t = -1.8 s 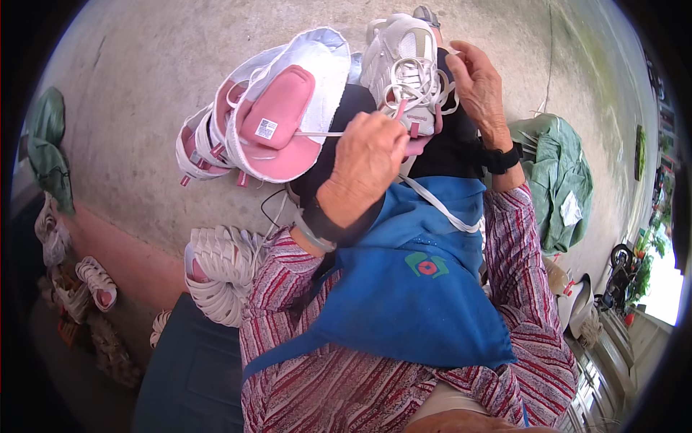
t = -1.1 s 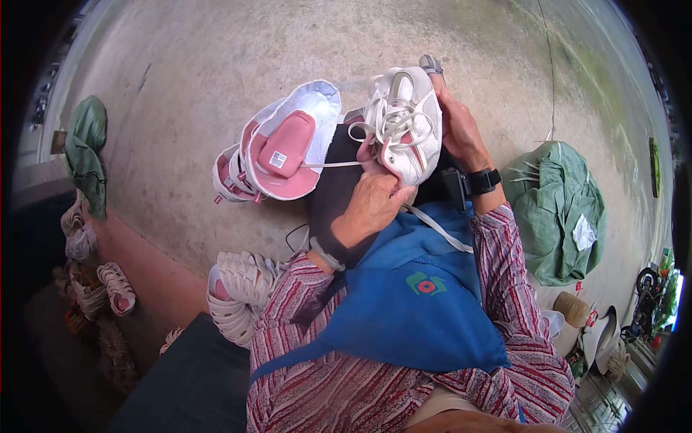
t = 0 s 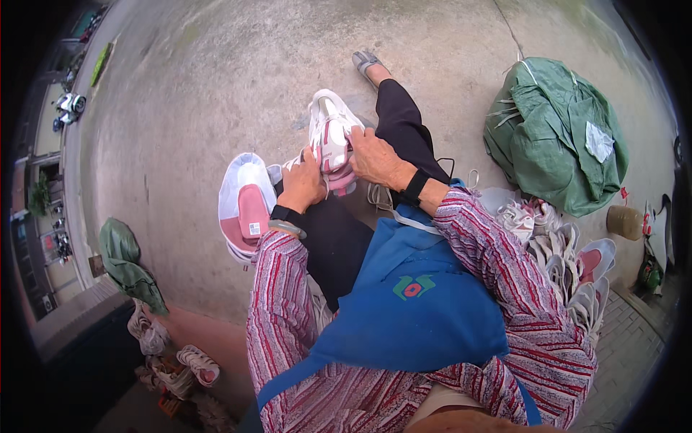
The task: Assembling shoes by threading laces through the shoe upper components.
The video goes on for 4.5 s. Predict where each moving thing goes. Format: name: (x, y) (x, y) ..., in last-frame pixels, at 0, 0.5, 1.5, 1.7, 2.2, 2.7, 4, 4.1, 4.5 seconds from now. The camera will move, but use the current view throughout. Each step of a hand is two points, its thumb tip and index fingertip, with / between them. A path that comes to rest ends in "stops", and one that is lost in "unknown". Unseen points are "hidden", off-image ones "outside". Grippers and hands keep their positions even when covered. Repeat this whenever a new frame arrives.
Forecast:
white and pink shoe upper with Reebok tongue: (333, 139) (318, 159) (345, 149) (345, 133) (340, 125) (337, 122) (327, 146) (327, 151) (342, 154)
white and pink shoe upper: (339, 182) (300, 178) (308, 109) (305, 106) (311, 114) (314, 112) (293, 184) (289, 186) (269, 202)
left hand: (323, 183)/(307, 147) (297, 118)/(301, 143) (322, 115)/(309, 115) (359, 169)/(326, 128) (372, 168)/(366, 139) (361, 168)/(362, 138) (295, 221)/(283, 188) (287, 228)/(276, 194) (270, 248)/(255, 208)
right hand: (358, 153)/(360, 134) (347, 180)/(347, 158) (376, 152)/(375, 142) (376, 138)/(377, 129) (356, 142)/(360, 132) (364, 126)/(363, 117) (328, 158)/(337, 137) (324, 161)/(323, 147) (356, 173)/(340, 151)

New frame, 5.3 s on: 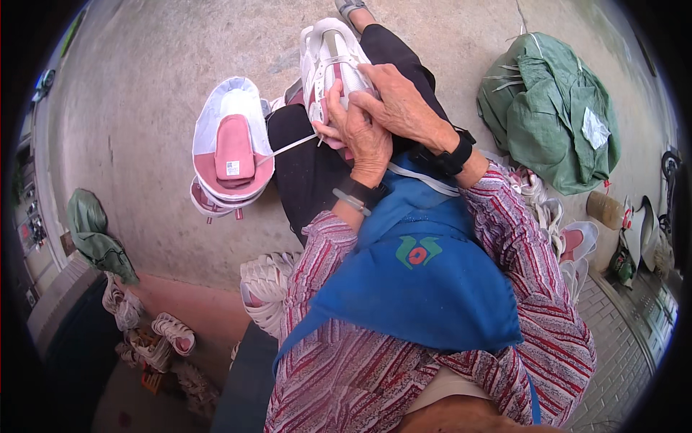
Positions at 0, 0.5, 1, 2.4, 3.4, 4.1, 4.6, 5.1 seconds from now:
white and pink shoe upper with Reebok tongue: (338, 78) (340, 81) (340, 78) (340, 87) (356, 92) stops
white and pink shoe upper: (313, 76) (308, 65) (310, 70) (316, 70) (359, 134) stops
white flat shoelace: hidden hidden hidden hidden hidden (423, 146) (227, 122) (311, 97)
left hand: (383, 102)/(373, 97) (350, 118)/(312, 81) (364, 128)/(341, 82) (315, 24)/(324, 37) (358, 146)/(346, 100) (402, 166)/(402, 155) (123, 250)/(137, 269) (132, 230)/(132, 224)
right hand: (361, 92)/(363, 66) (364, 85)/(359, 62) (368, 95)/(367, 67) (375, 103)/(365, 59) (401, 98)/(393, 87) (435, 139)/(437, 145) (594, 24)/(588, 22) outside

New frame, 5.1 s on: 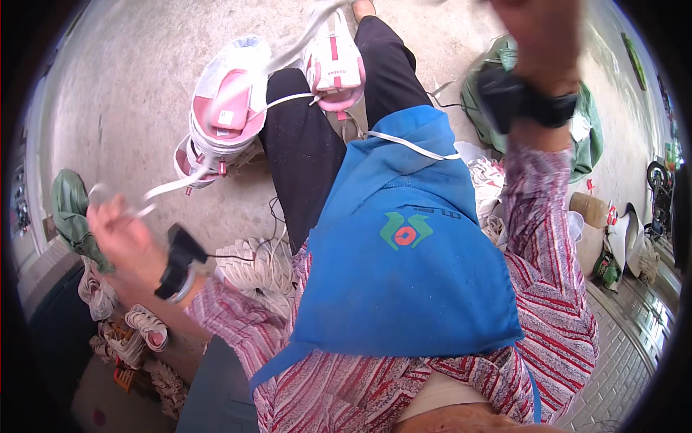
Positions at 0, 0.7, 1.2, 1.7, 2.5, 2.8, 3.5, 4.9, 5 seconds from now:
white and pink shoe upper with Reebok tongue: (334, 60) (334, 60) (334, 60) (334, 60) (307, 53) (313, 54) (307, 54) stops
white flat shoelace: (276, 63) (278, 150) (305, 139) (299, 148) (250, 132) (252, 127) (305, 140) (318, 141) (319, 141)
left hand: (100, 208)/(101, 202) (221, 186)/(219, 182) (233, 194)/(235, 182) (272, 211)/(266, 206) (324, 85)/(309, 86) (330, 97)/(320, 100) (249, 114)/(244, 97) (272, 65)/(273, 63) (278, 61)/(276, 62)
right hand: outside (372, 108)/(356, 96) (418, 65)/(409, 58) (436, 109)/(429, 107) (345, 90)/(353, 79) (349, 95)/(358, 84) (361, 70)/(371, 71) (354, 56)/(352, 54) (348, 56)/(348, 53)

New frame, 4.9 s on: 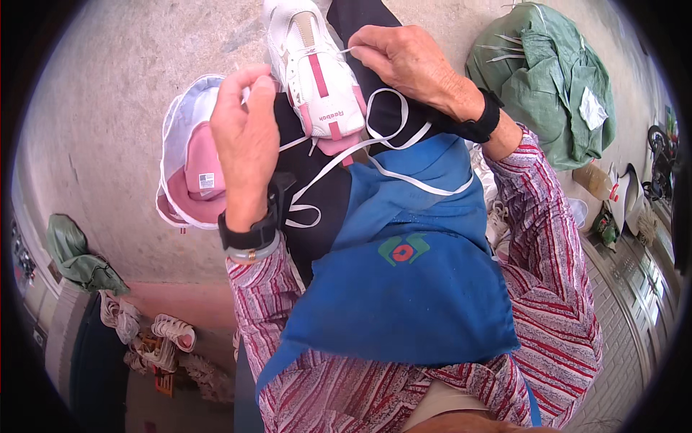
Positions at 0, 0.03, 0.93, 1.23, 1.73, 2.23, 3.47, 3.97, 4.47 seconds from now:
left hand: (268, 78)/(267, 71) (275, 71)/(270, 68) (318, 68)/(295, 73) (335, 77)/(298, 77) (334, 79)/(298, 77) (319, 78)/(297, 79) (310, 66)/(298, 50) (298, 70)/(298, 57) (247, 69)/(251, 57)
right hand: (365, 50)/(362, 45) (359, 50)/(356, 45) (340, 54)/(337, 47) (341, 52)/(347, 49) (341, 50)/(355, 53) (334, 55)/(340, 54) (344, 34)/(345, 27) (338, 46)/(337, 41) (274, 72)/(270, 87)

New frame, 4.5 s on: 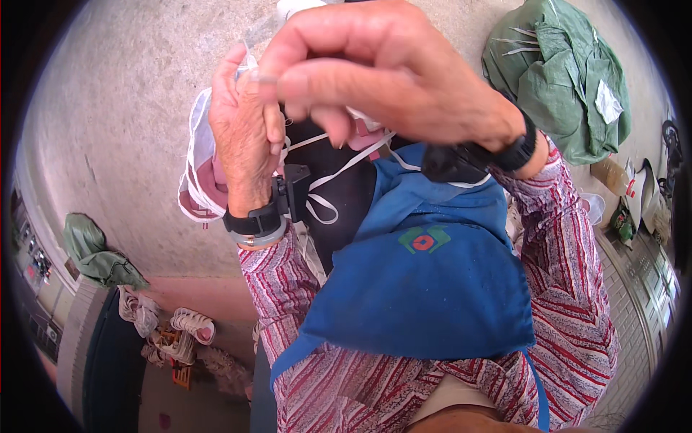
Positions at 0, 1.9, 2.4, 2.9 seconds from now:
white and pink shoe upper with Reebok tongue: hidden (335, 61) (344, 58) (347, 69)
white flat shoelace: (346, 166) hidden hidden (200, 123)
right hand: (288, 73)/(285, 87) (358, 101)/(347, 64) (373, 20)/outside (374, 102)/(375, 74)

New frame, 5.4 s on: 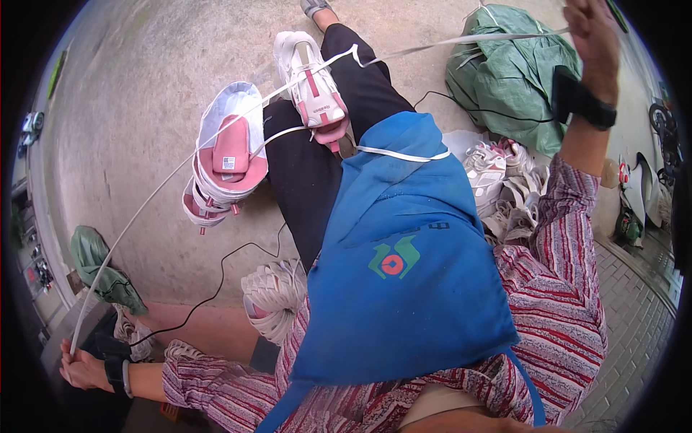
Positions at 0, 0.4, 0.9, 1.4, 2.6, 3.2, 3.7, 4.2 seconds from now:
white flat shoelace: (303, 78) (314, 84) (317, 82) (308, 77) (294, 81) (295, 81) (291, 83) (288, 82)
left hand: (62, 355)/(57, 352) (269, 86)/(271, 82) (300, 101)/(303, 125) (284, 79)/(282, 78) (281, 105)/(286, 111) (280, 111)/(287, 116) (271, 101)/(282, 105) (278, 104)/(286, 110)

